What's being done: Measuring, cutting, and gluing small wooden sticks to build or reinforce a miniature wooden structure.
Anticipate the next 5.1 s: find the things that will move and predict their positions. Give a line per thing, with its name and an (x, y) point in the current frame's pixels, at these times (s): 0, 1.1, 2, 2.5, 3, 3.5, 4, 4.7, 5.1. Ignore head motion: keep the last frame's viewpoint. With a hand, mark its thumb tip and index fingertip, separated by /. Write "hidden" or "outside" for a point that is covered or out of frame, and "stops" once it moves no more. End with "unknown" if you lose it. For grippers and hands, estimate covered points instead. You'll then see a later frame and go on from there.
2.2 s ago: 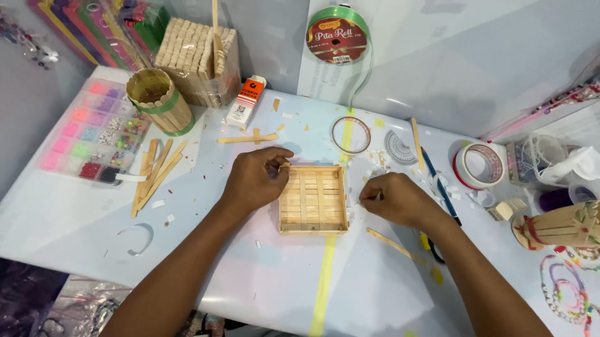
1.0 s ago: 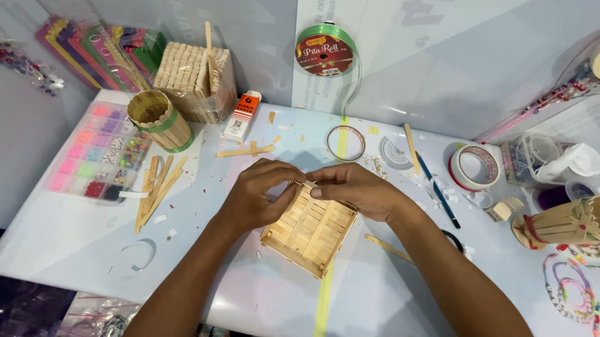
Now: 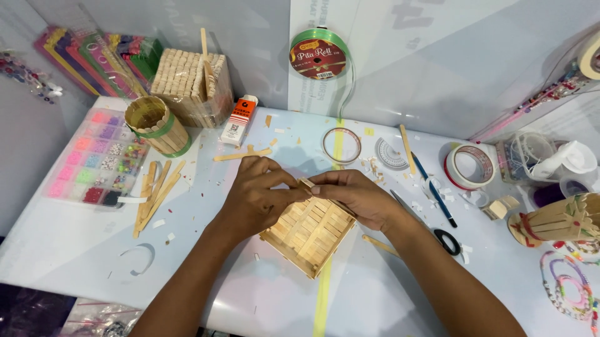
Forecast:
square wooden stick tray: (307, 228) (332, 179) (322, 182) (322, 180) (324, 179) (318, 180) stops
short wooden stick piece: hidden (326, 177) (320, 185) (315, 185) (309, 180) (303, 178) (310, 178) (305, 182) (302, 181)
left hand: (300, 191)/(309, 198) (318, 188)/(320, 175) (316, 185)/(300, 163) (311, 184)/(297, 166) (305, 183)/(290, 163) (302, 179)/(289, 153) (310, 182)/(294, 140) (301, 184)/(287, 141) (301, 183)/(288, 143)
right hand: (308, 191)/(302, 187) (334, 178)/(344, 149) (329, 180)/(332, 154) (319, 199)/(329, 158) (320, 192)/(334, 160) (310, 195)/(325, 163) (317, 191)/(326, 159) stops

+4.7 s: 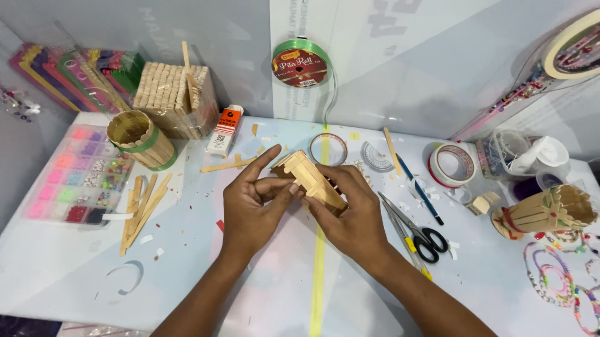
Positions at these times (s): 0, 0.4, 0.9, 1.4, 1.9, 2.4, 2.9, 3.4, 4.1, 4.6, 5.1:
square wooden stick tray: (311, 183) (309, 182) (308, 182) (301, 182) (300, 183) (310, 181) (302, 180) (278, 175) (281, 183) (285, 189) (292, 194)
left hand: (294, 188)/(277, 147) (294, 188)/(279, 149) (291, 188)/(275, 148) (284, 193)/(266, 148) (281, 192)/(264, 149) (275, 191)/(260, 151) (297, 188)/(275, 144) (302, 208)/(305, 151) (309, 217)/(311, 169) (301, 221)/(302, 224) (306, 225)/(305, 228)
right hand: (308, 198)/(319, 164) (308, 198)/(318, 165) (304, 200)/(316, 167) (302, 201)/(311, 170) (298, 200)/(309, 170) (307, 197)/(319, 166) (298, 201)/(317, 174) (323, 211)/(328, 176) (314, 212)/(309, 211) (343, 204)/(338, 199) (346, 219)/(341, 215)

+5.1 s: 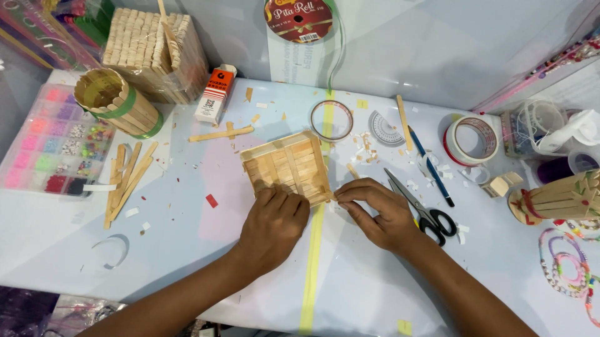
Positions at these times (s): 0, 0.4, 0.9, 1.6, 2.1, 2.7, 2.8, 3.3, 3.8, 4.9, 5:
short wooden stick piece: hidden hidden (306, 202) (310, 201) (306, 202) (305, 202) (306, 203) (307, 203) (309, 202) (316, 176) (316, 176)
right hand: (344, 202)/(338, 198) (327, 199)/(319, 200) (316, 197)/(312, 197) (324, 195)/(319, 197) (317, 197)/(316, 199) (315, 198)/(314, 199) (316, 198)/(315, 200) (316, 198)/(315, 200) (319, 198)/(315, 201) (325, 167)/(318, 159) (324, 167)/(317, 159)

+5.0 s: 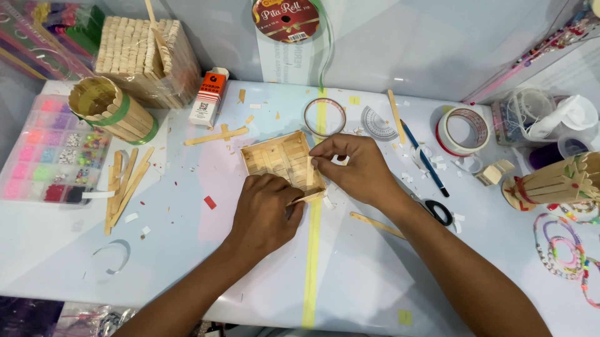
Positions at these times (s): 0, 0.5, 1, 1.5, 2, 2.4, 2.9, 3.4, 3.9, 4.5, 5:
short wooden stick piece: (310, 172) (306, 196) (303, 198) (307, 197) (304, 199) (308, 198) (310, 196) stops
blue pencil: (425, 158) (425, 158) (425, 158) (425, 158) (425, 158) (425, 158) (421, 149) (458, 116) (356, 202) (342, 203) (341, 202)
right hand: (318, 163)/(311, 155) (315, 188)/(309, 190) (316, 194)/(313, 195) (315, 191)/(310, 196) (313, 195)/(308, 199) (317, 188)/(309, 179) (415, 140)/(419, 137) (464, 100)/(468, 97) (355, 203)/(344, 200) (339, 204)/(333, 200) (338, 204)/(332, 199)

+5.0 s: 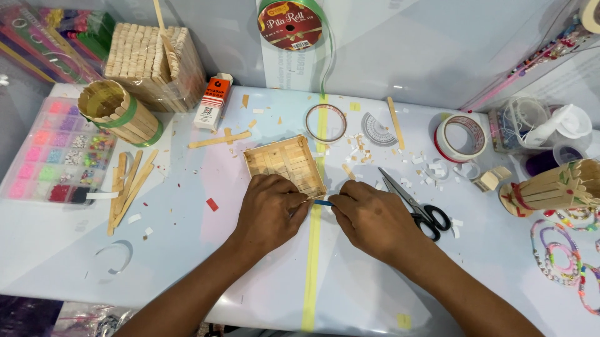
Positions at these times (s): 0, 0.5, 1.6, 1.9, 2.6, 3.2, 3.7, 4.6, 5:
square wooden stick tray: (284, 171) (284, 171) (284, 171) (284, 171) (280, 165) (276, 159) stops
short wooden stick piece: (312, 198) (313, 198) (313, 198) (313, 198) (310, 192) (315, 186) (302, 186) (326, 172) (322, 172)
blue pencil: (342, 205) (343, 205) (358, 198) (352, 190) (346, 180) (353, 174) (353, 162) (374, 182) (374, 182)
black-handled scissors: (418, 208) (418, 208) (418, 208) (418, 208) (418, 208) (418, 208) (418, 208) (425, 208) (437, 189)
left hand: (304, 203)/(308, 200) (305, 204)/(308, 201) (304, 204)/(308, 201) (305, 204)/(308, 201) (295, 199)/(300, 196) (285, 196)/(295, 172) (297, 197)/(304, 197) (323, 183)/(325, 180) (317, 180)/(321, 182)
right hand: (338, 207)/(333, 202) (340, 208)/(337, 203) (352, 198)/(347, 196) (334, 194)/(330, 191) (324, 181)/(324, 181) (330, 181)/(326, 179) (343, 165)/(338, 160) (436, 233)/(421, 206) (440, 220)/(433, 196)

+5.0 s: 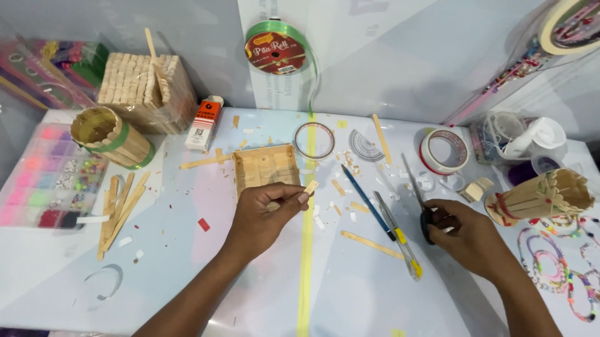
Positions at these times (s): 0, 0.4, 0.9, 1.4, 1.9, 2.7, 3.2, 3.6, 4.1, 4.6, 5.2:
short wooden stick piece: (310, 188) (307, 191) (309, 201) (312, 205) (312, 206) (312, 207) (311, 207) (311, 207) (307, 215) (316, 232) (327, 251)
black-handled scissors: (421, 201) (365, 212) (321, 224) (318, 223) (317, 224) (318, 224) (317, 224) (317, 223) (319, 230) (318, 231) (344, 259)
left hand: (305, 196)/(310, 198) (303, 202)/(307, 198) (305, 210)/(307, 214) (306, 216)/(311, 212) (307, 218)/(312, 213) (309, 217)/(312, 215) (308, 215)/(310, 218) (309, 218)/(311, 217) (307, 219)/(309, 226) (309, 222)/(313, 225) (331, 243)/(334, 255)
right hand: (429, 231)/(421, 208) (379, 242)/(370, 211) (342, 260)/(328, 224) (336, 263)/(326, 224) (336, 266)/(324, 225) (337, 259)/(323, 224) (338, 260)/(323, 224) (338, 259)/(324, 224) (339, 267)/(326, 231) (335, 267)/(321, 231) (350, 289)/(339, 260)

